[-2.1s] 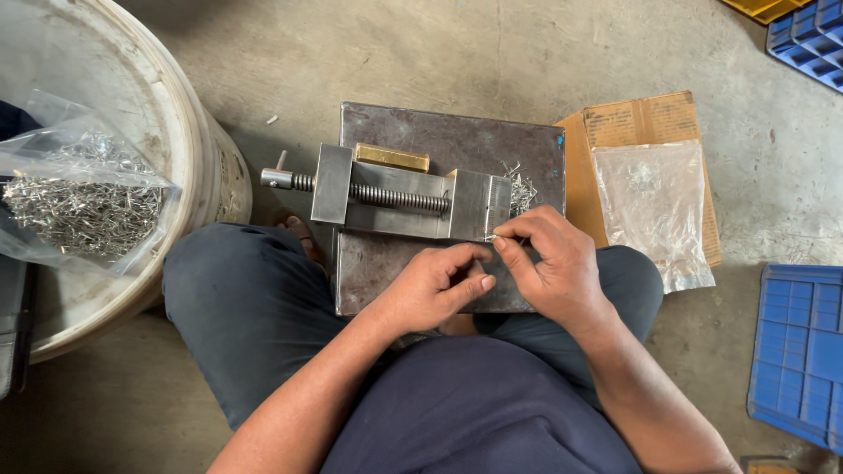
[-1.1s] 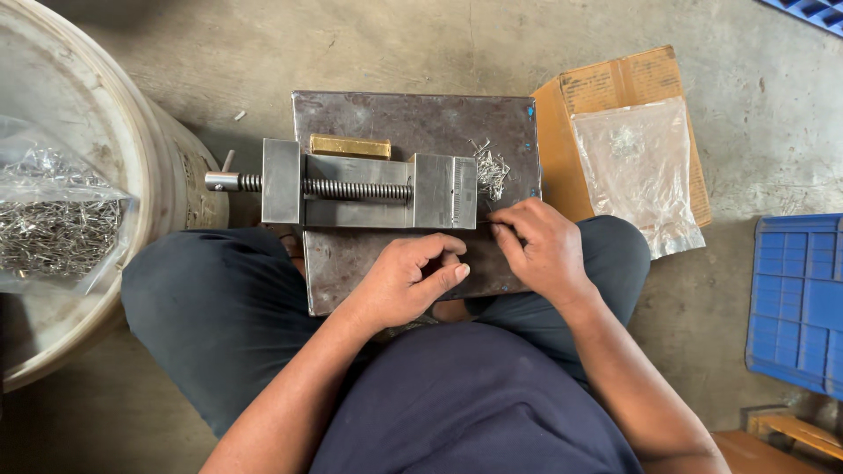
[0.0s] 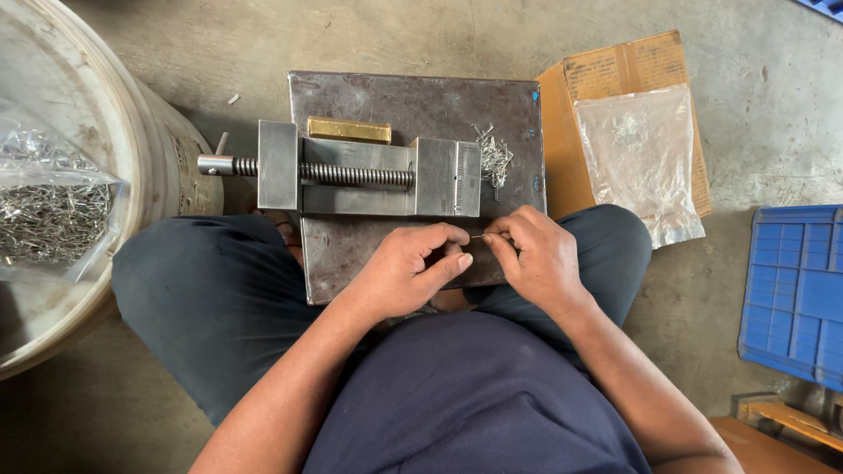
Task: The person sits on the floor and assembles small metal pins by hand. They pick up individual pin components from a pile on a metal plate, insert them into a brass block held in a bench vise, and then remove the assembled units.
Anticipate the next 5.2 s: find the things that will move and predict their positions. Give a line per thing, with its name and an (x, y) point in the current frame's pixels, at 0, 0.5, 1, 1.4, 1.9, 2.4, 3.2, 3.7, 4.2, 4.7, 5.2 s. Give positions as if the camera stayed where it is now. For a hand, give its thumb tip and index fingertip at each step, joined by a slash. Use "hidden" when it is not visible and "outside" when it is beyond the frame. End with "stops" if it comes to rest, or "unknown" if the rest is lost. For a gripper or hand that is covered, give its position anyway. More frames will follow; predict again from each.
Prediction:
small metal pin: (477, 237) (473, 258) (472, 241) (462, 208) (454, 210) hidden hidden hidden hidden hidden hidden
small metal pin: hidden hidden hidden hidden hidden hidden (480, 253) (469, 240) (462, 213) hidden hidden
left hand: (469, 260)/(467, 245) (469, 268)/(464, 263) (465, 263)/(467, 249) (464, 263)/(467, 234) (466, 263)/(469, 235) (466, 262)/(466, 238) (467, 267)/(470, 235) (461, 252)/(463, 257) (465, 262)/(466, 236) (465, 263)/(466, 233) (465, 263)/(465, 241)
right hand: (487, 237)/(494, 232) (490, 250)/(483, 257) (485, 239)/(491, 232) (475, 209)/(478, 201) (473, 211)/(475, 194) (515, 209)/(517, 199) (492, 253)/(487, 253) (480, 239)/(488, 231) (472, 213)/(476, 203) (485, 210)/(483, 193) (511, 199)/(513, 182)

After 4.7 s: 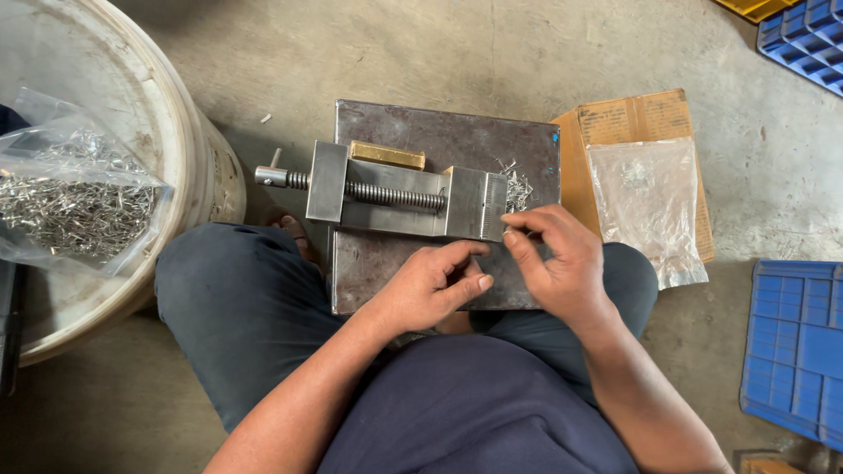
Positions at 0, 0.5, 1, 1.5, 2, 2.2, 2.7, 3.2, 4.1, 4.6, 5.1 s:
small metal pin: hidden hidden hidden hidden (518, 231) (513, 270) (489, 272) (483, 245) (485, 239) hidden hidden
left hand: (488, 283)/(490, 255) (488, 283)/(487, 263) (490, 281)/(488, 263) (491, 281)/(489, 262) (491, 283)/(490, 262) (493, 287)/(494, 258) (487, 281)/(488, 284) (489, 286)/(475, 290) (487, 283)/(491, 265) stops
right hand: (511, 234)/(510, 219) (530, 227)/(533, 212) (522, 232)/(519, 223) (525, 242)/(524, 229) (522, 240)/(524, 236) (529, 270)/(522, 270) (500, 277)/(501, 265) (490, 243)/(495, 238) (486, 240)/(504, 236) (481, 247)/(510, 211) (473, 237)/(503, 150)

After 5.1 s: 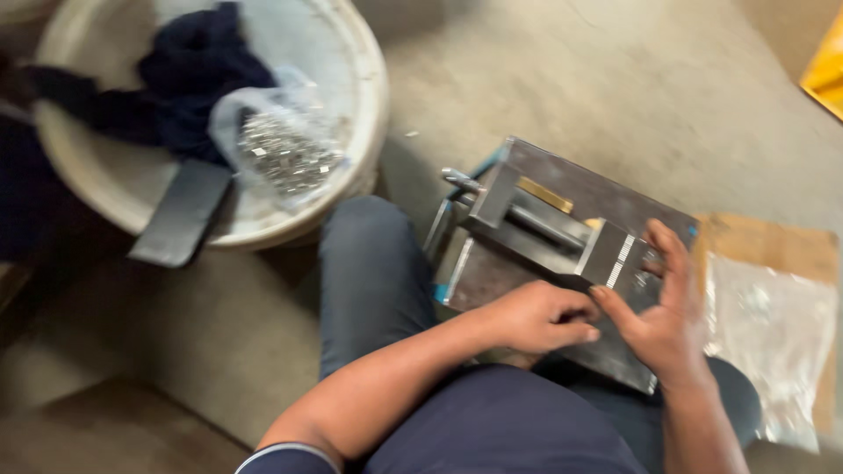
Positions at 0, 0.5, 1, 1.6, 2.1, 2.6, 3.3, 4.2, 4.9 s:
steel vise with screw handle: (547, 233) (573, 244) (543, 236) (550, 238) (562, 237) (597, 236) (553, 221) stops
phone in black flip case: (183, 213) (183, 213) (183, 213) (183, 213) (183, 213) (183, 213) (225, 197) (198, 184) (218, 201)
left hand: (593, 337)/(589, 324) (500, 218)/(501, 221) (471, 157)/(470, 174) (475, 159)/(459, 178) (492, 146)/(464, 165) (532, 152)/(518, 159) (248, 228)/(226, 197) (236, 205)/(233, 170) (219, 210)/(226, 163)
right hand: (593, 289)/(657, 224) (614, 304)/(675, 246) (606, 301)/(656, 244) (609, 306)/(664, 244) (567, 284)/(628, 212) (583, 274)/(623, 222) (574, 249)/(611, 205) (549, 256)/(580, 208) (571, 250)/(600, 209)

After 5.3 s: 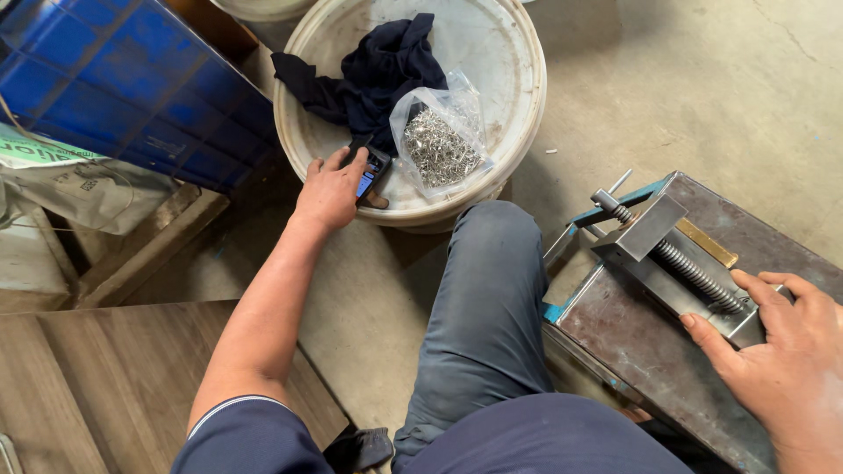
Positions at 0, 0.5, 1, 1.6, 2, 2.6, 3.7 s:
left hand: (347, 191)/(361, 148) (352, 192)/(366, 152) (349, 190)/(362, 152) (380, 198)/(366, 158) (383, 202)/(367, 158) stops

